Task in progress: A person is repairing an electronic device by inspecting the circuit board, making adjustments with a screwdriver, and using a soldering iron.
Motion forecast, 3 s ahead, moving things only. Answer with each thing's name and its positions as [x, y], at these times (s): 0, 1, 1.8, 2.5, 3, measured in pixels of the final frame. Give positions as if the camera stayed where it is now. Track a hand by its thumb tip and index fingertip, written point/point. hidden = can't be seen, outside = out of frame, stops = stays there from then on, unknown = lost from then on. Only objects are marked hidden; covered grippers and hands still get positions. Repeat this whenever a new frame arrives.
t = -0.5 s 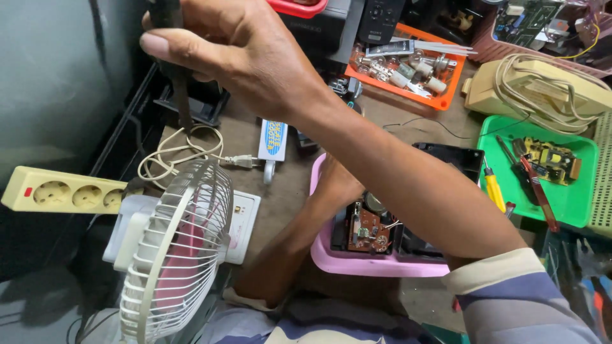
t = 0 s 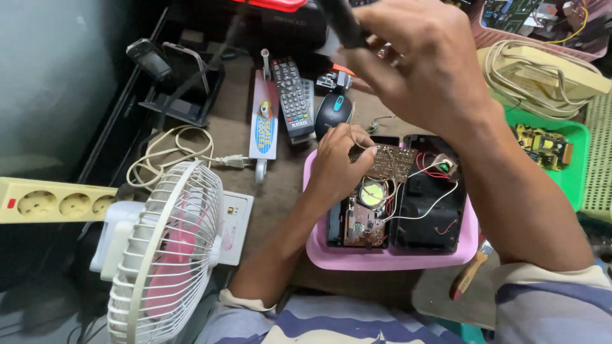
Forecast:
black-handled soldering iron: [344, 24] [354, 62] [358, 60] [372, 65] [368, 66]
right hand: [343, 51]/[343, 37] [346, 97]/[356, 92] [350, 94]/[366, 94] [362, 94]/[369, 87] [358, 96]/[367, 89]

